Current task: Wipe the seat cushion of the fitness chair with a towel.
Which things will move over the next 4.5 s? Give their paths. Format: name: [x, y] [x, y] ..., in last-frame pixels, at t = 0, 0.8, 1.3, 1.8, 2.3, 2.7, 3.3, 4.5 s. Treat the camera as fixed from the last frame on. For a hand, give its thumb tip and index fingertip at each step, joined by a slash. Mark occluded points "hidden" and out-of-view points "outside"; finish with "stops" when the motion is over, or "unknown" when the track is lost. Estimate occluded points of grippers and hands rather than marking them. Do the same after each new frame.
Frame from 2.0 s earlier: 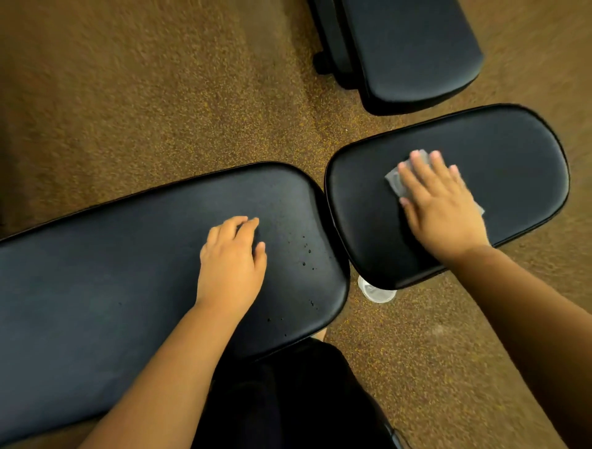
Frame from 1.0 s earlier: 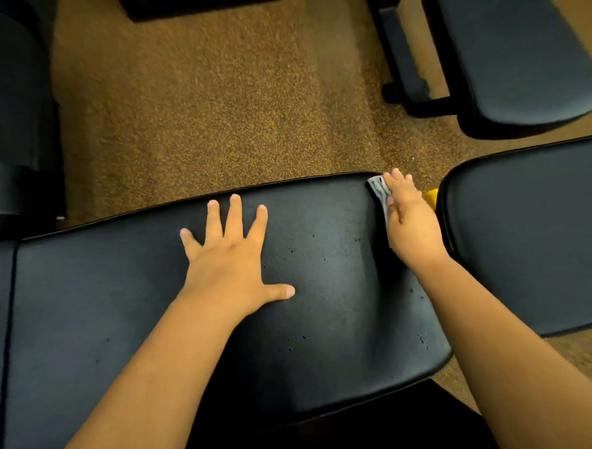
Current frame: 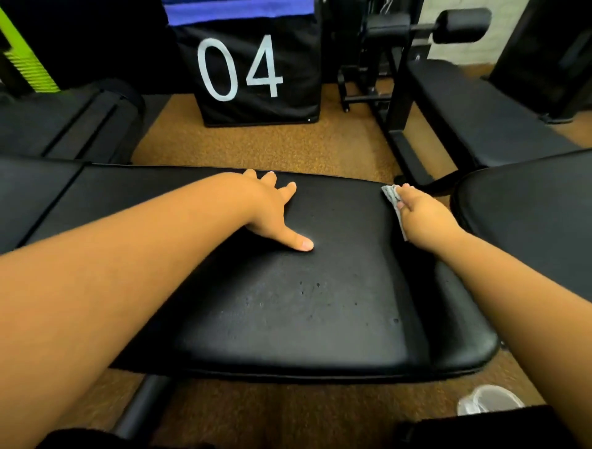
small gray towel: [396, 205] [320, 307] [369, 321] [460, 326] [404, 358] [308, 359] [381, 355] [486, 332]
left hand: [312, 248]/[294, 181] [287, 242]/[264, 207] [282, 272]/[255, 246] [280, 271]/[255, 253] [276, 276]/[254, 284] [271, 275]/[253, 288] [271, 277]/[254, 276] [271, 276]/[255, 270]
right hand: [401, 205]/[398, 189] [338, 322]/[310, 277] [371, 333]/[374, 311] [466, 339]/[458, 310] [416, 384]/[408, 334] [322, 382]/[313, 329] [384, 378]/[389, 332] [499, 320]/[488, 326]

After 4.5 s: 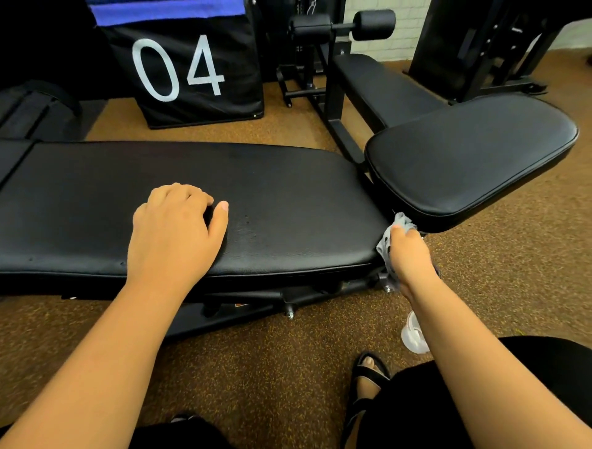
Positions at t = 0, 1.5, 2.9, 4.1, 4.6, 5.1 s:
small gray towel: [391, 241] [266, 219] [297, 189] [265, 174] [256, 161] [316, 147]
right hand: [396, 227]/[394, 238] [271, 227]/[266, 201] [301, 189]/[300, 170] [267, 172]/[262, 155] [255, 163]/[255, 151] [311, 156]/[319, 157]

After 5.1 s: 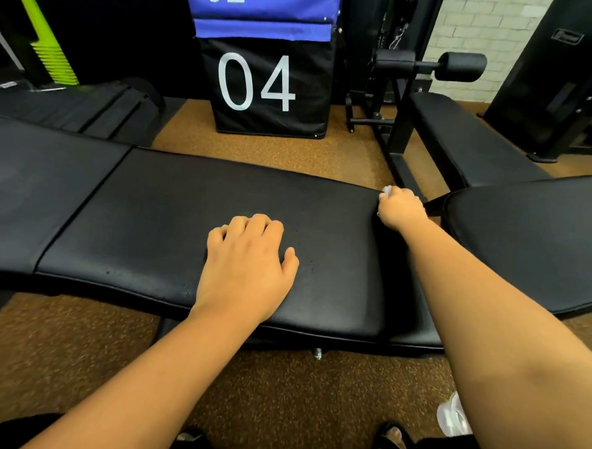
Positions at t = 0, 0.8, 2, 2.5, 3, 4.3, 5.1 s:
small gray towel: [387, 192] hidden hidden [373, 203] [326, 236] [337, 282] [409, 286]
right hand: [381, 201]/[387, 202] [330, 174]/[339, 182] [354, 173]/[361, 180] [377, 203]/[380, 198] [326, 242]/[330, 215] [339, 289]/[342, 252] [415, 289]/[418, 260]

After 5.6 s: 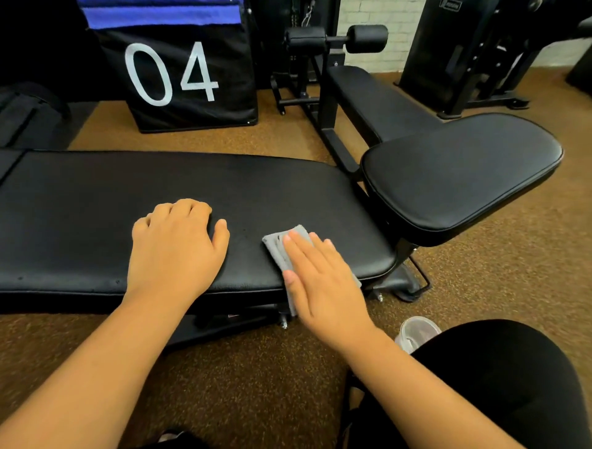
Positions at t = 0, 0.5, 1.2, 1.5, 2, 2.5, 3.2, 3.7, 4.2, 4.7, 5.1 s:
small gray towel: [287, 255] [306, 251] [278, 229] [328, 221] [267, 249] [213, 274] [160, 277] [198, 281] [83, 283] outside [135, 281]
left hand: [217, 220]/[203, 219] [218, 220]/[202, 218] [219, 220]/[204, 218] [219, 218]/[205, 214] [206, 213]/[207, 196] [107, 305]/[109, 270] [99, 300]/[99, 269] outside outside outside outside
right hand: [288, 269]/[288, 240] [305, 268]/[307, 244] [278, 230]/[281, 211] [331, 217]/[334, 199] [273, 246]/[267, 216] [226, 299]/[202, 241] [176, 308]/[162, 249] [204, 311]/[195, 253] [109, 315]/[79, 255] [18, 307]/outside [158, 315]/[135, 257]

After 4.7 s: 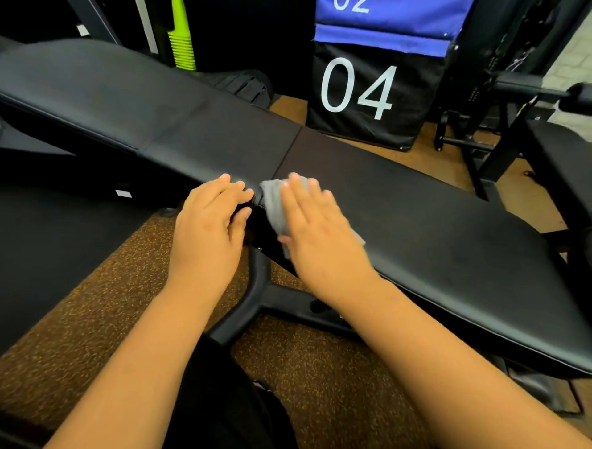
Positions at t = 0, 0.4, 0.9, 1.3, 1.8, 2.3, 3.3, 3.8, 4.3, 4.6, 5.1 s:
small gray towel: [278, 208] [362, 256] [277, 209] [327, 236] [346, 238] [282, 191] [360, 211] [374, 198] [480, 261] [386, 229] [393, 219]
left hand: [241, 211]/[245, 194] [244, 210]/[246, 195] [243, 212]/[245, 195] [243, 211]/[247, 195] [244, 211]/[248, 195] [245, 212]/[248, 196] [254, 173]/[260, 164] [259, 174]/[262, 165] [252, 174]/[258, 163] [385, 173]/[384, 158] [430, 230]/[409, 198]
right hand: [286, 236]/[291, 184] [366, 291]/[375, 238] [289, 234]/[293, 186] [332, 254]/[341, 212] [346, 246]/[360, 212] [279, 191]/[298, 166] [361, 214]/[364, 188] [363, 202]/[373, 196] [481, 260]/[483, 245] [374, 235]/[383, 210] [510, 277]/[517, 264]

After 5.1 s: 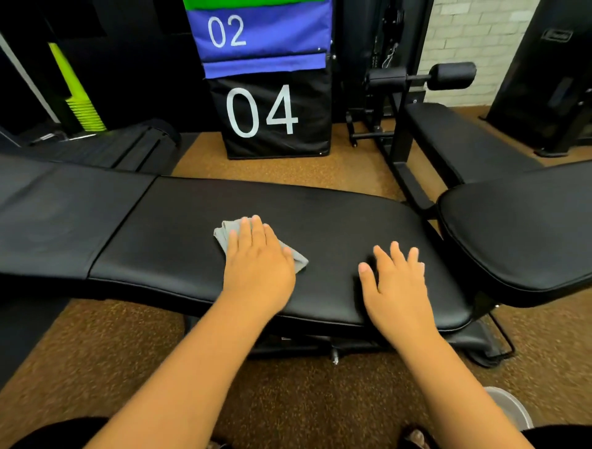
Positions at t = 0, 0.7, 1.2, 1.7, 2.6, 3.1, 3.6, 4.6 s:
small gray towel: [250, 244] [278, 240] [316, 264] [314, 219] [325, 226] [299, 196] [319, 259] [260, 225]
left hand: [283, 244]/[263, 219] [287, 238]/[270, 218] [331, 268]/[326, 233] [327, 223]/[317, 199] [338, 230]/[332, 207] [309, 199]/[301, 180] [337, 265]/[331, 232] [118, 220]/[117, 209]
right hand: [363, 265]/[376, 248] [366, 267]/[375, 248] [366, 268]/[374, 249] [364, 266]/[373, 247] [369, 262]/[373, 248] [364, 264]/[371, 248] [374, 265]/[371, 252] [250, 215]/[254, 203]

